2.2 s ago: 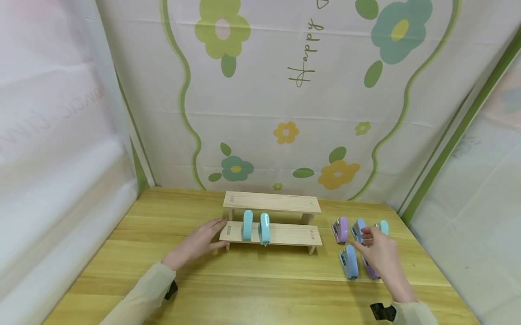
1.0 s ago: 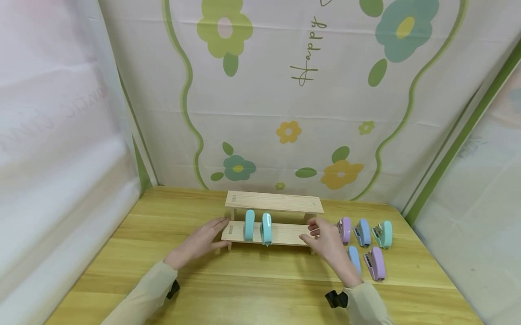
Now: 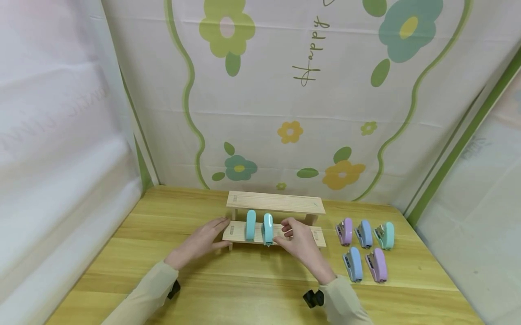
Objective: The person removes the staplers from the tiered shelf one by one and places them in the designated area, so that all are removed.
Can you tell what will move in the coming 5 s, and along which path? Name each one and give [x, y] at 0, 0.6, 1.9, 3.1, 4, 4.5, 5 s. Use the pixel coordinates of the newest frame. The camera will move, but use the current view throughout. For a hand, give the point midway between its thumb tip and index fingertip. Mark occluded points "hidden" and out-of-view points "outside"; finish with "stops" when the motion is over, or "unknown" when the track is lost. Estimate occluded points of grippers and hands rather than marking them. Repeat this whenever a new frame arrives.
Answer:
teal mini stapler: [268, 228] [268, 228] [269, 226] [274, 226] [297, 228] [313, 230] [330, 234]
right hand: [277, 234] [269, 234] [267, 234] [274, 233] [300, 235] [317, 236] [334, 239]

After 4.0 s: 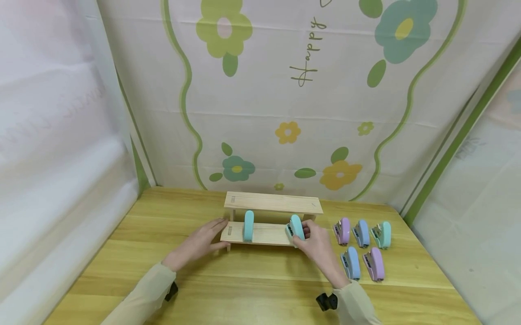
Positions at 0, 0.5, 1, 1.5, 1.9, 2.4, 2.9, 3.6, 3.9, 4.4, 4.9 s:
teal mini stapler: [296, 228] [311, 229] [328, 234] [346, 235] [359, 238] [373, 243] [383, 245] [395, 249] [398, 252] [400, 257] [400, 261]
right hand: [298, 235] [315, 236] [332, 239] [351, 242] [363, 245] [378, 251] [388, 253] [401, 257] [403, 259] [406, 263] [406, 266]

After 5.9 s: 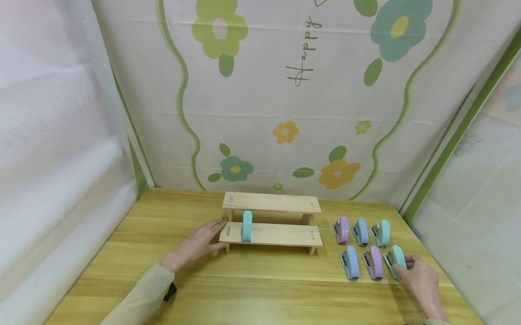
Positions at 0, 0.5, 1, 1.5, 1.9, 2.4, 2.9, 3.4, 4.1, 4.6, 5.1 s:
right hand: [403, 265] [402, 265] [403, 266] [402, 268] [403, 268] [403, 268] [407, 258] [402, 249] [374, 244] [350, 241] [328, 238]

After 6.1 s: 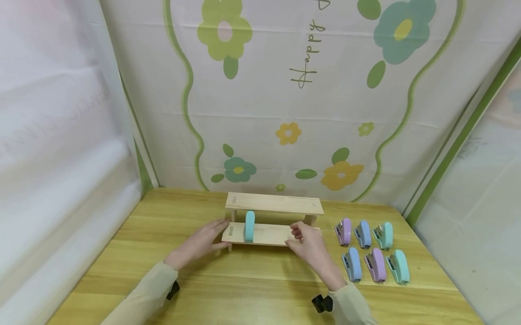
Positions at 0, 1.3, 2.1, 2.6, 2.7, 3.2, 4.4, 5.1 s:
teal mini stapler: [249, 227] [249, 227] [251, 225] [250, 224] [251, 224] [252, 223] [273, 223] [294, 225]
right hand: [288, 237] [253, 233] [253, 232] [248, 232] [249, 232] [251, 231] [275, 230] [297, 232]

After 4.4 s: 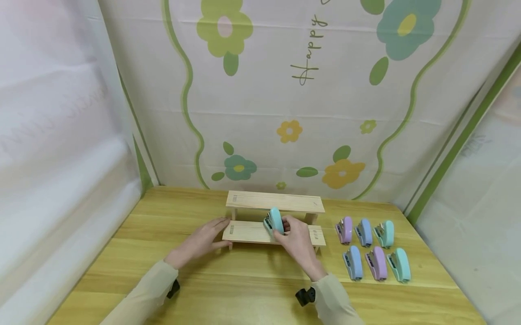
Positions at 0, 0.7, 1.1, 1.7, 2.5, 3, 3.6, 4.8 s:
teal mini stapler: [274, 222] [296, 224] [307, 225] [322, 227] [346, 232] [361, 233] [376, 236] [407, 244]
right hand: [276, 229] [298, 231] [309, 231] [327, 232] [350, 237] [365, 242] [381, 246] [413, 254]

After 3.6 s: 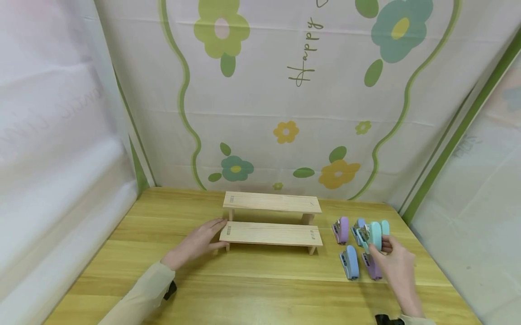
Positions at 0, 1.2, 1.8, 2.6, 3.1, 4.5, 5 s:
teal mini stapler: [372, 236] [402, 243] [413, 246] [422, 251] [421, 256] [419, 261] [420, 262]
right hand: [377, 245] [408, 252] [420, 255] [430, 260] [429, 263] [428, 268] [428, 269]

